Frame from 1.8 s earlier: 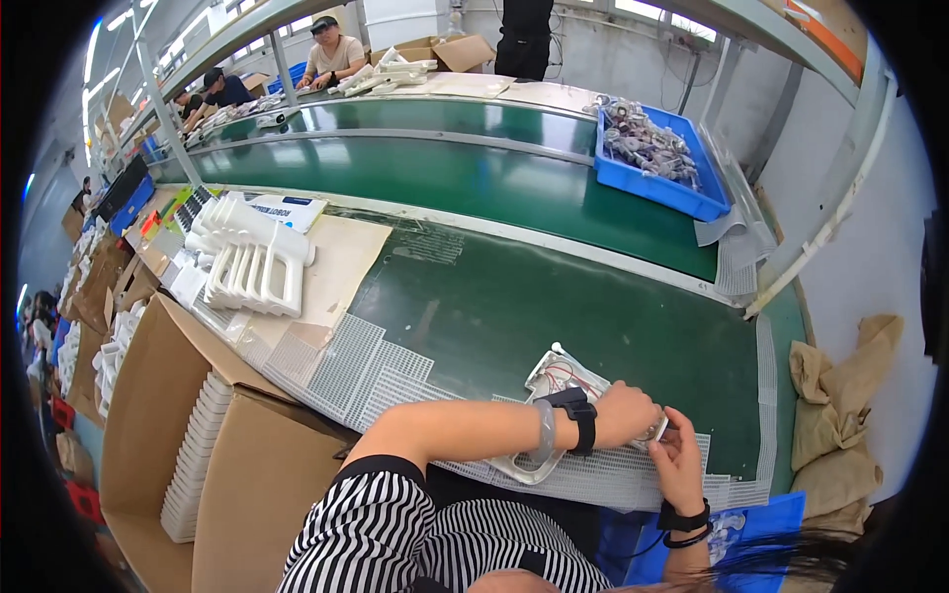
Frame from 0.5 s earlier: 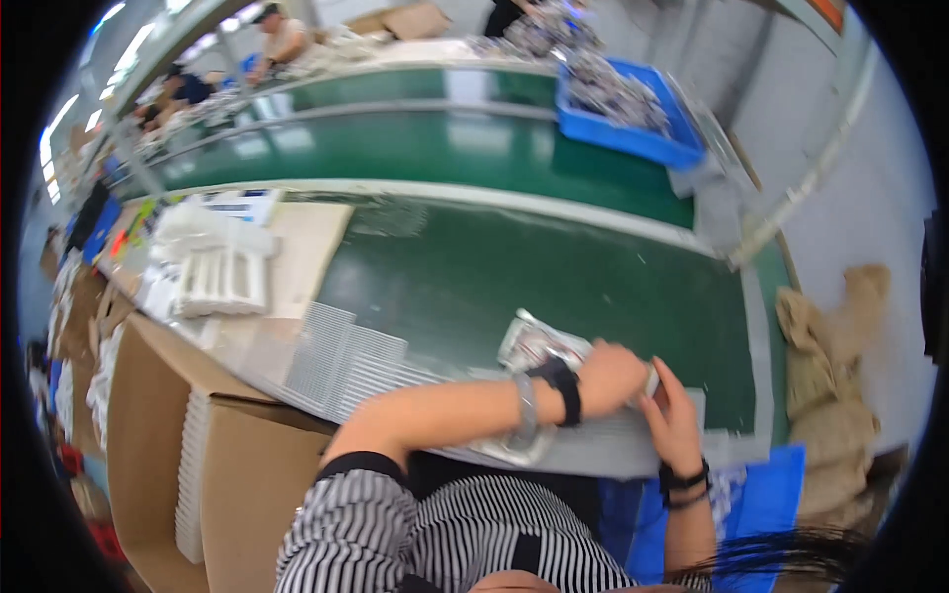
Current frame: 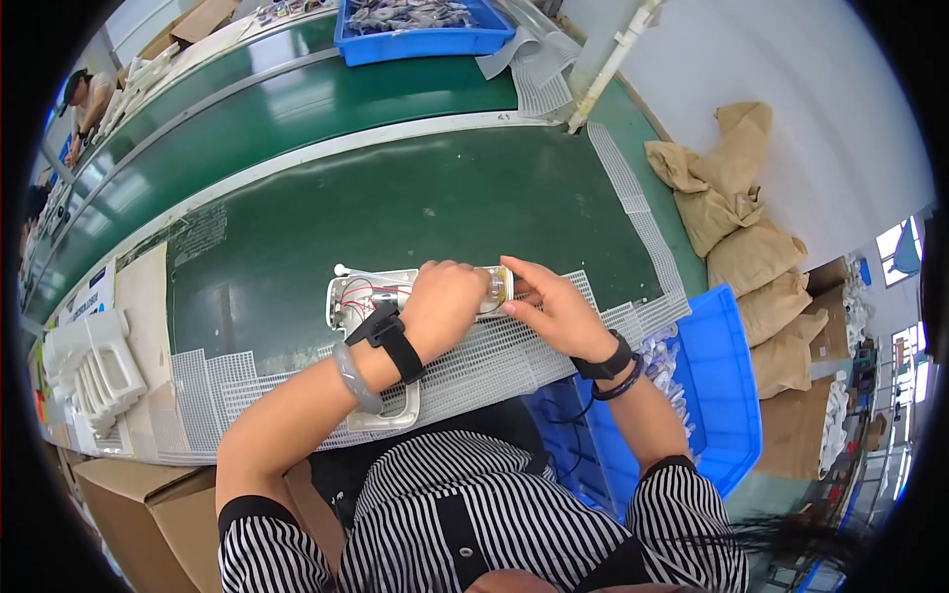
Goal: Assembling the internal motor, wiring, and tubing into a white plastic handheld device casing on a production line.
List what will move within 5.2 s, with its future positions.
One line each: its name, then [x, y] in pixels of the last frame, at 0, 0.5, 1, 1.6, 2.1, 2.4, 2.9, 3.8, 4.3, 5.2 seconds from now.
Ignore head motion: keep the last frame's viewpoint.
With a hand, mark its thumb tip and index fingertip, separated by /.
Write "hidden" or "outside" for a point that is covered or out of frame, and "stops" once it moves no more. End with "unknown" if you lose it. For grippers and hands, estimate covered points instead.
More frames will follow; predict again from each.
white plastic casing with fitted motor and wiring: [400, 296] [399, 296] [399, 302] [395, 303] [394, 302] [396, 302] [396, 301] [399, 297] [425, 307] [403, 309]
left hand: [473, 297]/[470, 294] [474, 294]/[471, 294] [479, 276]/[468, 281] [479, 276]/[469, 278] [481, 284]/[469, 287] [483, 282]/[472, 284] [480, 286]/[473, 288] [486, 291]/[479, 287] [421, 286]/[435, 266] [374, 336]/[377, 319]
right hand: [503, 307]/[500, 261] [499, 308]/[502, 262] [499, 291]/[495, 247] [502, 285]/[491, 246] [504, 295]/[492, 256] [505, 291]/[498, 253] [505, 300]/[500, 260] [505, 311]/[504, 265] [503, 317]/[512, 265] [484, 310]/[488, 297]

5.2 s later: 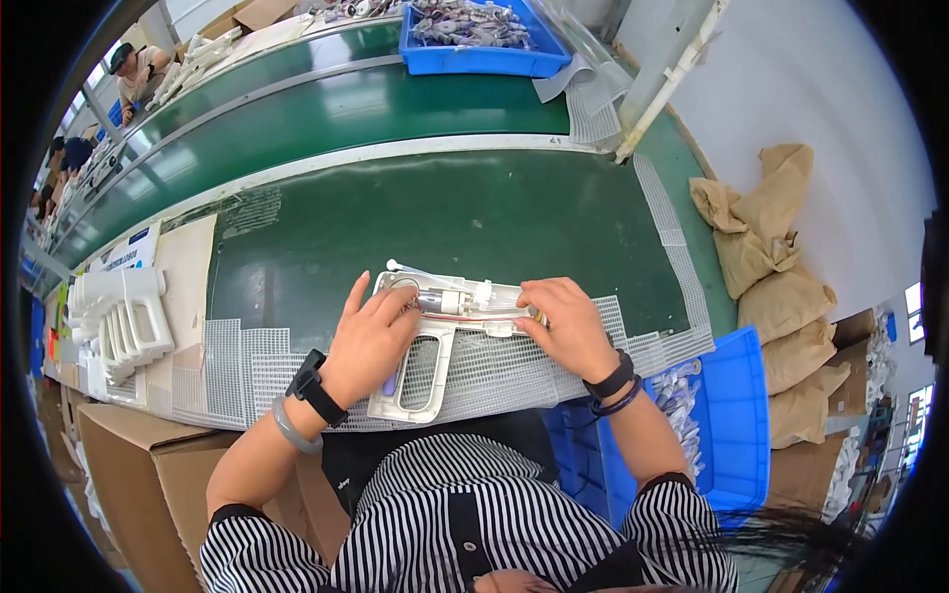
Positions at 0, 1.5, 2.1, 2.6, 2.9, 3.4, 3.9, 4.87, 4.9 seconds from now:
left hand: [410, 333]/[416, 317] [435, 349]/[426, 311] [434, 345]/[426, 309] [433, 344]/[425, 306] [435, 346]/[429, 308] [416, 346]/[413, 309] [411, 343]/[417, 307] [497, 343]/[495, 326] [497, 343]/[494, 327]
right hand: [518, 323]/[524, 311] [526, 343]/[517, 322] [528, 341]/[526, 321] [526, 339]/[532, 326] [528, 341]/[533, 325] [513, 337]/[517, 317] stops

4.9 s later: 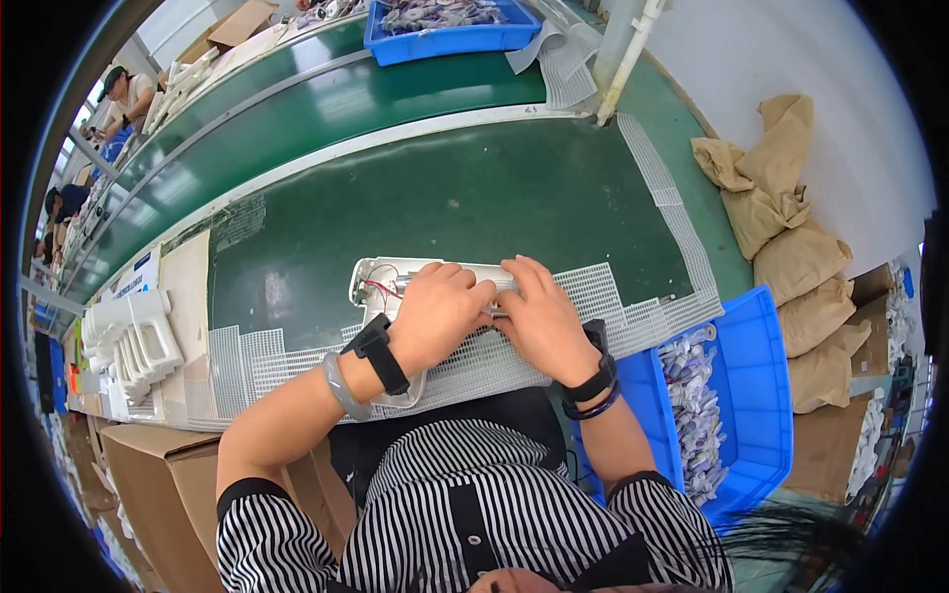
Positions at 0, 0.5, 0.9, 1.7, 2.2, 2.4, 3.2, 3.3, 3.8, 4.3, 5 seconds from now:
white plastic casing with fitted motor and wiring: [412, 288] [407, 293] [412, 304] [464, 275] [400, 194] [348, 181] [321, 72] [326, 66] [329, 49] [279, 62] [279, 62]
white plastic casing half with handle: [157, 326] [157, 326] [157, 326] [157, 326] [157, 326] [157, 326] [157, 326] [157, 326] [157, 326] [157, 326] [168, 292]
left hand: [485, 325]/[478, 308] [486, 314]/[483, 297] [381, 346]/[379, 319] [281, 396]/[274, 380] [260, 382]/[248, 368] [255, 380]/[240, 370] [266, 370]/[260, 361] [276, 369]/[270, 361] [305, 359]/[301, 349] [253, 377]/[245, 368] [258, 371]/[241, 363]
right hand: [498, 321]/[504, 301] [515, 328]/[508, 292] [523, 316]/[507, 280] [510, 248]/[516, 248] [476, 177]/[479, 183] [396, 155]/[426, 156] [350, 68]/[347, 70] [349, 68]/[346, 68] [342, 55]/[344, 54] [229, 146]/[231, 144] [150, 295]/[138, 251]

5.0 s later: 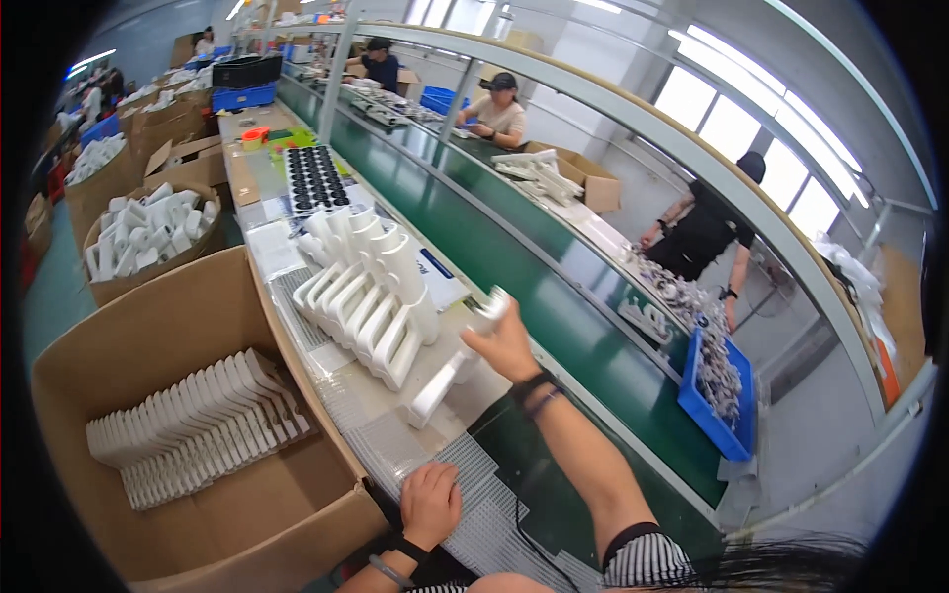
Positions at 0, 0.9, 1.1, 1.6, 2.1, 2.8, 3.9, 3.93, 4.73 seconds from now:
white plastic casing half with handle: [466, 353] [602, 552] [612, 561] [620, 557] [647, 576] outside stops
left hand: [458, 490]/[455, 472] [523, 589]/[551, 586] outside outside/[572, 590] outside/[605, 592] outside/[701, 584] outside/[712, 573] outside/[713, 576] outside
right hand: [462, 337]/[490, 297] outside outside outside unknown

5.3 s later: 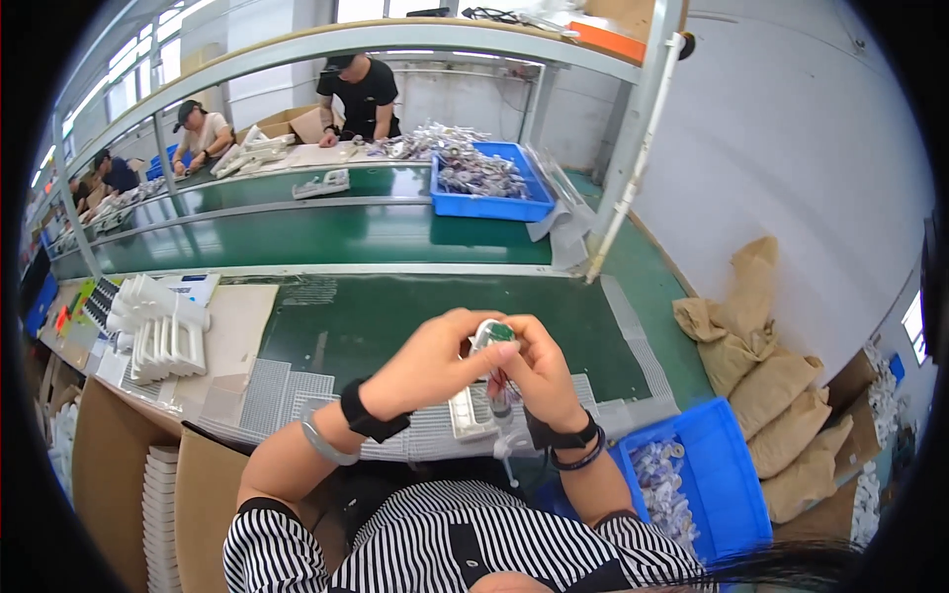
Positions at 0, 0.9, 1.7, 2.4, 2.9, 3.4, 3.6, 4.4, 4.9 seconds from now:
motor assembly with wires, battery and tubing: [500, 390] [404, 359] [387, 347] [411, 366] [411, 385] [571, 408] [600, 402] [478, 374] [481, 372]
left hand: [512, 348]/[510, 327] [406, 303]/[425, 267] [384, 283]/[402, 256] [340, 284]/[363, 273] [373, 306]/[389, 281] [496, 419]/[515, 402] [543, 410]/[555, 400] [428, 371]/[429, 355] [428, 391]/[418, 381]
right hand: [500, 346]/[492, 324] [468, 348]/[462, 312] [378, 378]/[380, 335] [402, 388]/[409, 385] [410, 425]/[394, 411] [582, 431]/[572, 408] [609, 419]/[596, 393] [497, 383]/[487, 368] [500, 377]/[491, 365]

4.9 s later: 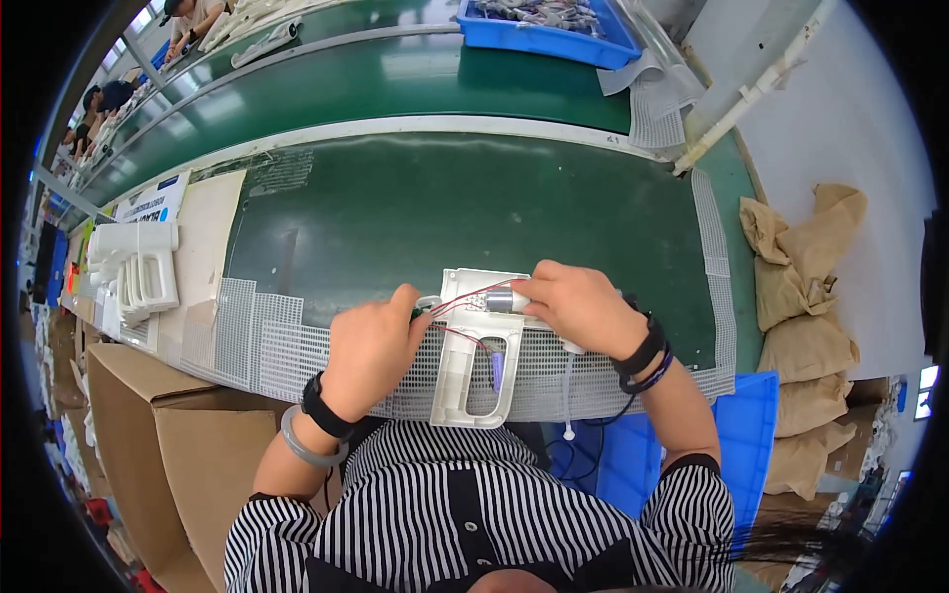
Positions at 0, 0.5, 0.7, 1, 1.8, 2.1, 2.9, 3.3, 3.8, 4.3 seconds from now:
white plastic casing half with handle: [482, 323] [488, 315] [494, 311] [502, 306] [500, 305] [501, 306] [495, 318] [486, 322] [464, 332] [459, 330]
motor assembly with wires, battery and tubing: [501, 299] [495, 296] [494, 298] [492, 296] [489, 297] [490, 298] [494, 296] [499, 294] [483, 294] [470, 285]
left hand: [421, 325]/[407, 310] [426, 297]/[407, 292] [432, 299]/[413, 290] [432, 298]/[416, 283] [428, 300]/[424, 254] [431, 304]/[427, 255] [472, 384]/[482, 369] [459, 364]/[452, 358] [417, 375]/[424, 354] [454, 375]/[454, 346]
right hand: [528, 308]/[518, 286] [520, 318]/[519, 290] [519, 321]/[520, 291] [518, 319]/[515, 288] [514, 321]/[515, 285] [516, 323]/[514, 286] [519, 316]/[516, 286] [523, 318]/[521, 286] [490, 325]/[464, 314] [477, 320]/[469, 311]

